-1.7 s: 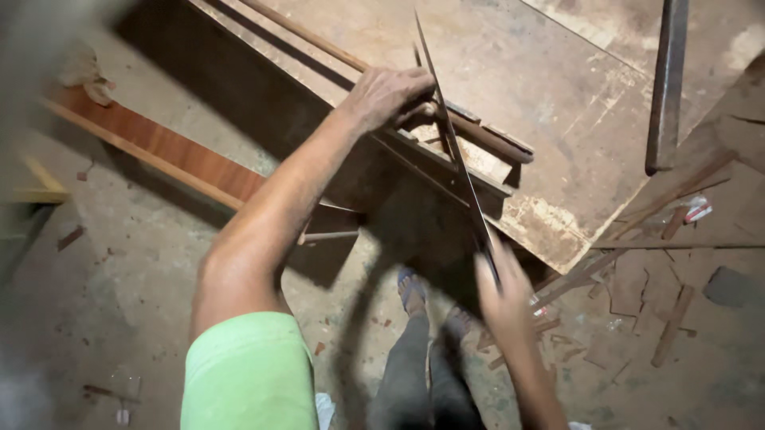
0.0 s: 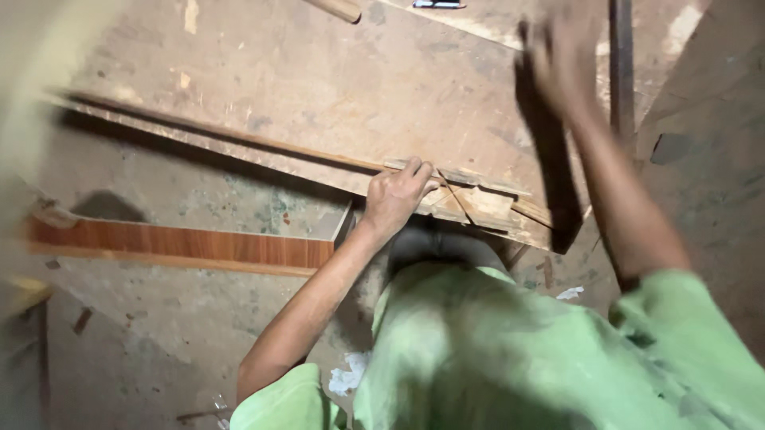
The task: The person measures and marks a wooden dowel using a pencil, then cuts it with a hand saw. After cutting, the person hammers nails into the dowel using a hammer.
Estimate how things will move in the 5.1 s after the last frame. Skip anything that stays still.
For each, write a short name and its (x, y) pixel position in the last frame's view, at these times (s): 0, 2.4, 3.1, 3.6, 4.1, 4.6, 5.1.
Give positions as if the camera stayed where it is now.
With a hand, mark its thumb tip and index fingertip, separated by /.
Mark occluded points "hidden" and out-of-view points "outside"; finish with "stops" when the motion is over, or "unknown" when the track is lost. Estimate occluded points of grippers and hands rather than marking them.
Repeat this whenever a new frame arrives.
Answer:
orange-brown wooden dowel: (257, 142) (252, 141) (244, 153) (277, 143) (237, 221) (167, 36) (215, 52)
wooden miter box: (454, 197) (454, 197) (441, 190) (672, 50) outside outside outside
left hand: (439, 185)/(423, 172) (376, 184)/(370, 157) (329, 138)/(312, 127) (287, 143)/(287, 139) (258, 211)/(247, 206) outside outside

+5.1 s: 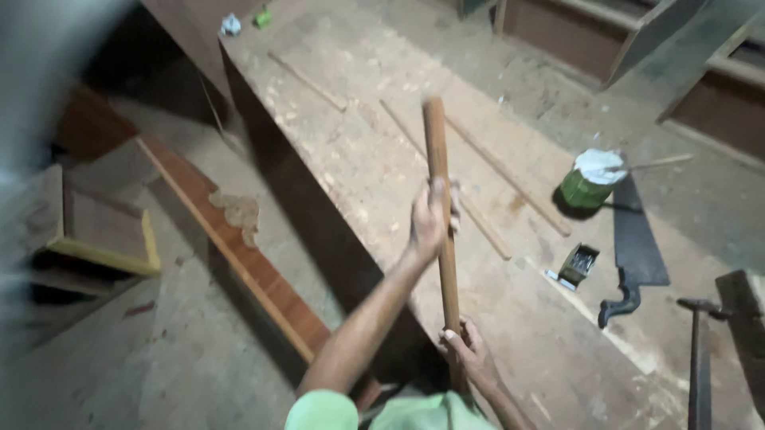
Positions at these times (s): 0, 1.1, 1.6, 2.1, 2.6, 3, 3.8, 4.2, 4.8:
orange-brown wooden dowel: (445, 239) (414, 253) (417, 261) (419, 256) (408, 251) (438, 281) (470, 323) (470, 323) (472, 317)
wooden-handled hammer: (700, 364) (700, 364) (700, 364) (700, 364) (700, 364) (699, 394) outside outside outside
small green box of nails: (578, 264) (578, 264) (578, 264) (578, 264) (578, 264) (578, 264) (580, 277) (514, 317) hidden
left hand: (434, 178)/(453, 183) (414, 271)/(421, 246) (419, 276)/(430, 266) (415, 263)/(425, 254) (412, 270)/(423, 259) (443, 299)/(454, 291) (565, 298)/(583, 264) (507, 337)/(515, 303) (506, 332)/(509, 329)
right hand: (447, 330)/(445, 319) (484, 353)/(497, 336) (508, 392)/(527, 381) (485, 359)/(493, 349) (662, 401)/(705, 410) (689, 427)/outside outside outside (496, 376)/(517, 361)

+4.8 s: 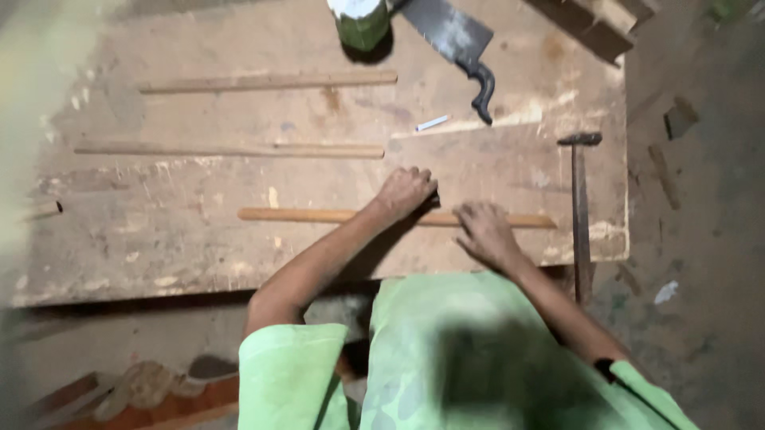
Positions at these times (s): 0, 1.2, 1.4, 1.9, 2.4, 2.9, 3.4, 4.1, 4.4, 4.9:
orange-brown wooden dowel: (398, 217) (397, 236) (392, 241) (388, 244) (389, 247) stops
wooden-handled hammer: (581, 215) (581, 215) (581, 215) (581, 215) (581, 215) (620, 252) (633, 297) (606, 300) (585, 292) (587, 294)
left hand: (427, 194)/(425, 189) (443, 261)/(442, 260) (445, 271)/(443, 269) (470, 253)/(470, 250) (469, 249)/(469, 246) (503, 235)/(503, 230) (505, 235)/(504, 233) (505, 234)/(504, 231) (506, 232)/(503, 226) (508, 232)/(505, 224)
right hand: (457, 234)/(456, 208) (496, 240)/(487, 229) (494, 243)/(482, 231) (481, 242)/(470, 228) (553, 262)/(576, 239) (585, 305)/(590, 293) (599, 325)/(599, 321) (597, 312)/(606, 288) (572, 294)/(572, 273) (575, 296)/(576, 275)

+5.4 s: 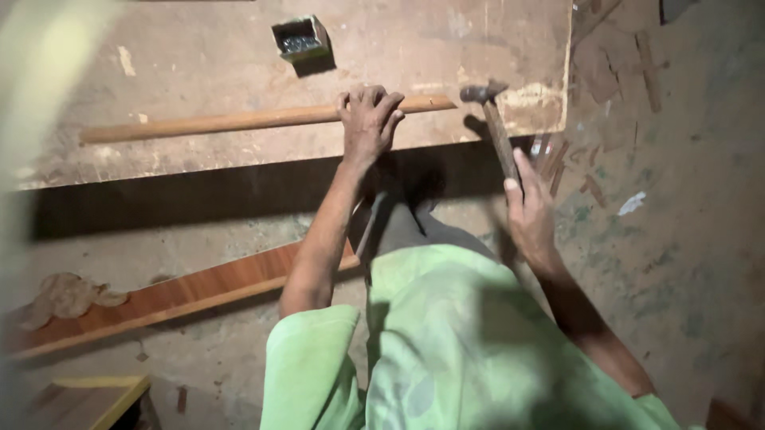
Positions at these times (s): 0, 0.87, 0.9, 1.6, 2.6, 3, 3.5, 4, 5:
orange-brown wooden dowel: (269, 118) (257, 107) (259, 106) (258, 105) (282, 103) stops
wooden-handled hammer: (502, 146) (475, 126) (478, 124) (466, 135) (475, 142) (475, 149) (480, 157) (478, 153) (486, 165)
left hand: (402, 114)/(398, 97) (402, 111)/(396, 94) (401, 112)/(396, 95) (403, 111)/(397, 95) (308, 34)/(310, 38) (309, 36)/(315, 36) (313, 36)/(304, 36) (311, 130)/(313, 124) (352, 103)/(352, 98)
right hand: (511, 181)/(519, 151) (495, 167)/(493, 136) (497, 169)/(498, 139) (483, 167)/(481, 138) (496, 173)/(509, 148) (489, 185)/(501, 160) (493, 191)/(504, 173) (495, 186)/(505, 161) (499, 196)/(511, 171)

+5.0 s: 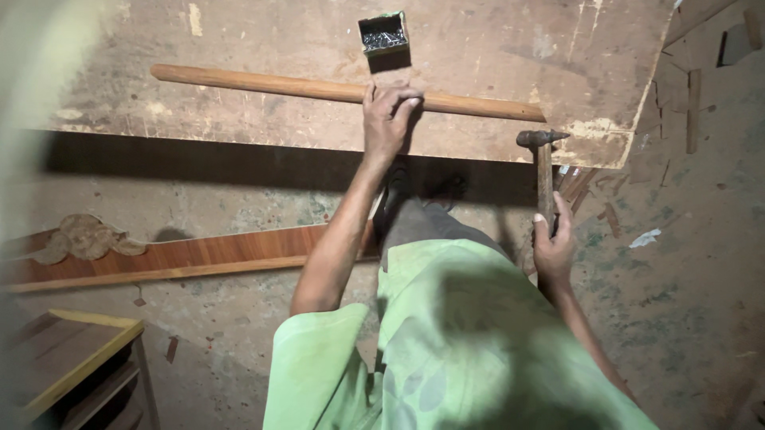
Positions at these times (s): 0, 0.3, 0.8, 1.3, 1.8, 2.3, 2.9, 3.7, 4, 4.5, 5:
orange-brown wooden dowel: (349, 92) (349, 93) (347, 92) (344, 91) (346, 89) (405, 96) (517, 88) (522, 88) (522, 88) (523, 88) (534, 89)
wooden-handled hammer: (545, 191) (547, 192) (520, 158) (484, 144) (502, 142) (531, 195) (623, 197) (592, 215) (580, 205) stops
left hand: (413, 101)/(415, 96) (420, 101)/(419, 99) (421, 101)/(421, 99) (424, 102)/(421, 95) (424, 102)/(423, 90) (473, 112)/(474, 97) (575, 103)/(580, 84) (585, 70)/(586, 60) (523, 85)/(529, 82) (568, 85)/(574, 77) (590, 89)/(587, 91)
right hand: (538, 217)/(555, 194) (540, 217)/(557, 193) (522, 190)/(536, 158) (494, 171)/(490, 143) (512, 181)/(519, 152) (532, 226)/(546, 203) (603, 238)/(633, 216) (578, 246)/(600, 230) (571, 233)/(592, 215) (565, 230)/(591, 211) (562, 231)/(589, 213)

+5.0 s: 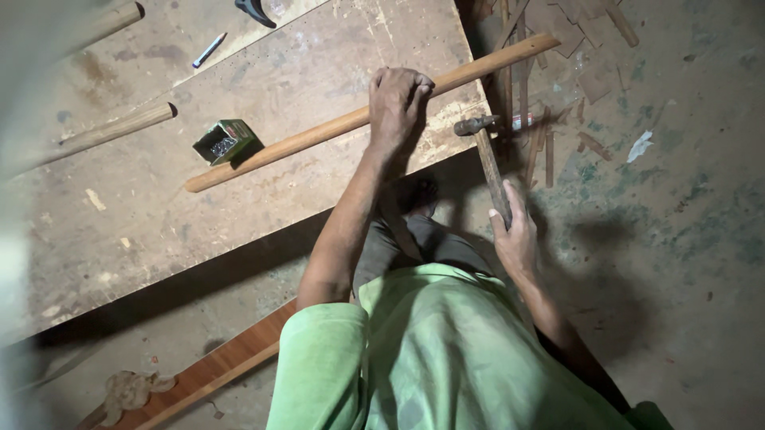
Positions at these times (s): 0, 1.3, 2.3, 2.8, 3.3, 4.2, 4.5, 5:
wooden-handled hammer: (493, 177) (495, 141) (483, 127) (486, 137) (480, 158) (474, 133) (477, 138) (478, 165)
left hand: (427, 85)/(426, 87) (398, 50)/(381, 19) (397, 55)/(389, 31) (397, 53)/(390, 29) (253, 116)/(244, 97) (402, 57)/(388, 30) (400, 57)/(386, 30) (236, 129)/(234, 116)
right hand: (492, 212)/(508, 182) (503, 181)/(511, 151) (496, 172)/(500, 144) (494, 178)/(500, 150) (486, 194)/(492, 166) (486, 181)/(492, 152) (486, 181)/(492, 151) (481, 197)/(487, 170)

